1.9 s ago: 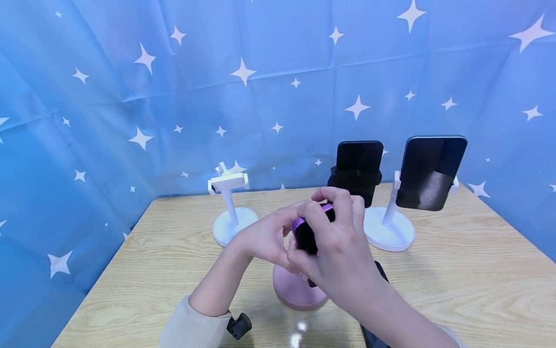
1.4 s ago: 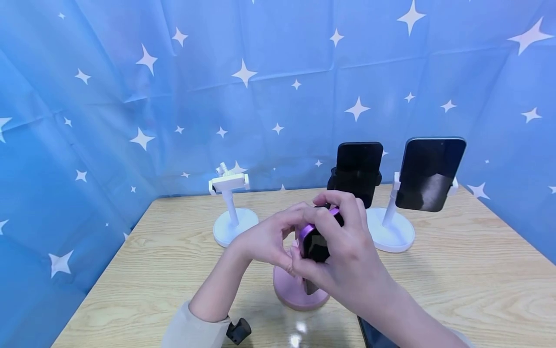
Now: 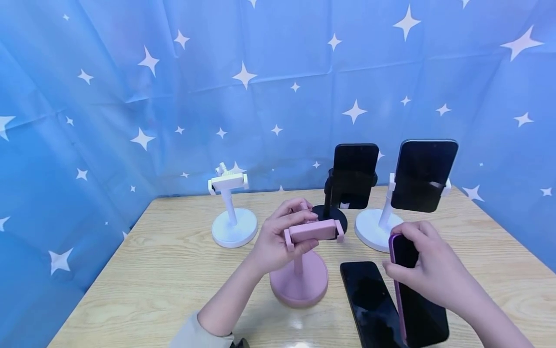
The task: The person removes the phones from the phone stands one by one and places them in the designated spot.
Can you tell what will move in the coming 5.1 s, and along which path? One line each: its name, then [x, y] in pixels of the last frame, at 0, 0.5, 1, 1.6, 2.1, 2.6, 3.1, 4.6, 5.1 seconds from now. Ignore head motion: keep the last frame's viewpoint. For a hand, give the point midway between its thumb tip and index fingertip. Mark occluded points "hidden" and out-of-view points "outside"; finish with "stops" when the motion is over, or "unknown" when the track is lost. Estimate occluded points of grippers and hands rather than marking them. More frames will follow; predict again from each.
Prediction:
purple-edged phone: [418, 294] [433, 307] [426, 307] [428, 309] [424, 306] [422, 304] [421, 305] [421, 306] [429, 312]
pink phone stand: [299, 263] [289, 218] [283, 204] [283, 203] [282, 204] [285, 204] [284, 205] [287, 201] [287, 201]
left hand: [322, 231] [310, 192] [303, 177] [296, 178] stops
right hand: [394, 252] [408, 269] [402, 276] [402, 277] [399, 276] [394, 276] [394, 275] [393, 273] [378, 225]

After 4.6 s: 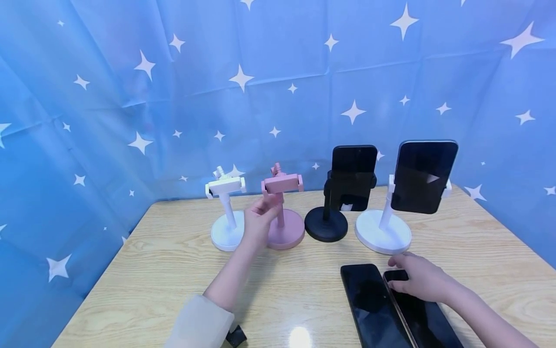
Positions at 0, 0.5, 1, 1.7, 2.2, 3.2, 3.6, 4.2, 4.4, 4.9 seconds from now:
purple-edged phone: [421, 312] [428, 323] stops
black phone: [352, 178] [352, 178] [352, 178] [350, 182] [350, 187] [351, 198] [344, 210] [332, 227] [333, 234] [333, 237]
black phone stand: [327, 206] [327, 206] [327, 206] [335, 220] [333, 223] [328, 240] [318, 250] [305, 270] stops
right hand: [395, 276] [378, 228] [378, 183] [377, 183] [377, 187] [380, 200] [373, 213] [359, 228] [359, 236] [359, 240]

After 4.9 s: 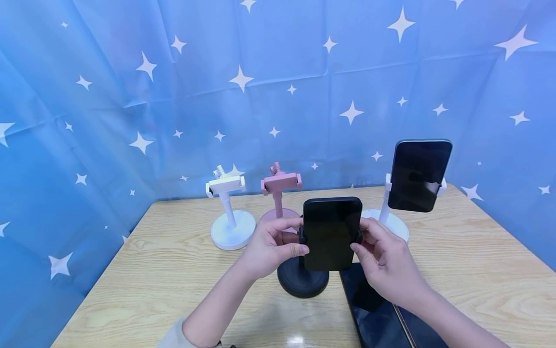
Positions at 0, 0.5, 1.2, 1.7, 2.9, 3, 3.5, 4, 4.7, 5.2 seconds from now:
black phone: [331, 234] [330, 233] [325, 231] [316, 221] [315, 223] [317, 223] [320, 230] [324, 240] [347, 262] [378, 264]
left hand: [316, 238] [312, 239] [327, 234] [322, 239] [318, 242] [321, 242] [326, 245] [330, 236] [330, 229] [335, 226]
right hand: [357, 237] [358, 233] [315, 212] [306, 213] [313, 213] [314, 214] [314, 220] [313, 227] [341, 254] [381, 249]

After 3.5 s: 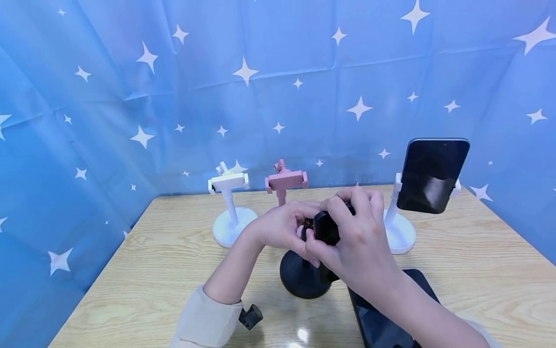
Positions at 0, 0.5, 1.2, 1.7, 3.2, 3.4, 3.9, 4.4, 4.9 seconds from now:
black phone: [328, 233] [335, 247] [355, 266] [387, 268] [483, 318] [488, 319] [485, 319] [476, 315] [472, 313]
black phone stand: [306, 265] [305, 269] [306, 269] [310, 271] [328, 235] [330, 228] [330, 222] [328, 218] [327, 216]
left hand: [333, 248] [338, 238] [338, 231] [344, 229] [366, 191] [371, 184] [375, 183] [370, 181] [367, 181]
right hand: [322, 223] [323, 231] [348, 256] [389, 252] [445, 280] [454, 286] [451, 286] [444, 284] [440, 281]

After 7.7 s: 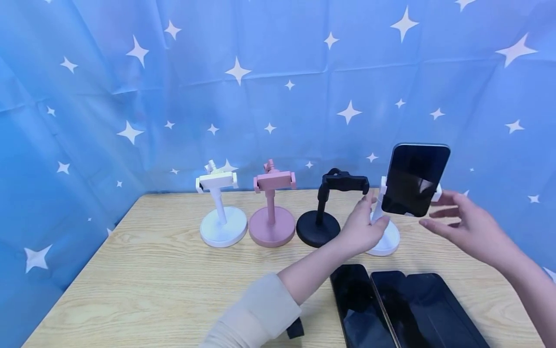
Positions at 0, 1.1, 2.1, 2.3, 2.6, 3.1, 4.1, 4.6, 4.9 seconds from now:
light blue-edged phone: [414, 180] [419, 184] [419, 197] [405, 202] [368, 210] [331, 220] [319, 236] stops
white phone stand: [378, 210] [388, 237] [374, 254] [359, 258] [327, 264] [298, 269] [290, 276] [288, 277] [286, 280]
left hand: [387, 200] [397, 190] [394, 208] [379, 216] [342, 227] [308, 239] [298, 254] [300, 244] [318, 233]
right hand: [435, 209] [439, 197] [443, 215] [428, 221] [392, 228] [357, 234] [343, 242] [343, 235] unknown

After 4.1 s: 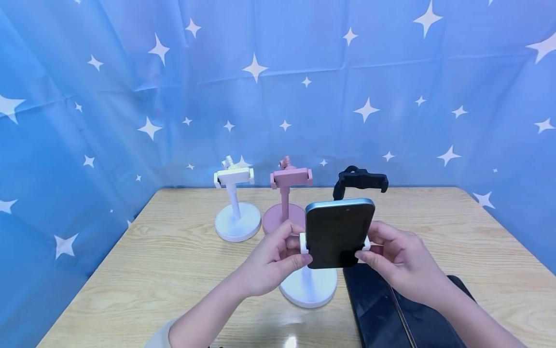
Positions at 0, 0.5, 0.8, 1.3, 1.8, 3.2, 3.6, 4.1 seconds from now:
light blue-edged phone: [338, 234] [338, 234] [335, 234] [318, 229] [315, 221] [322, 231] [327, 235] [336, 242]
left hand: [315, 251] [318, 241] [336, 230] [331, 245] [321, 245] [326, 252] stops

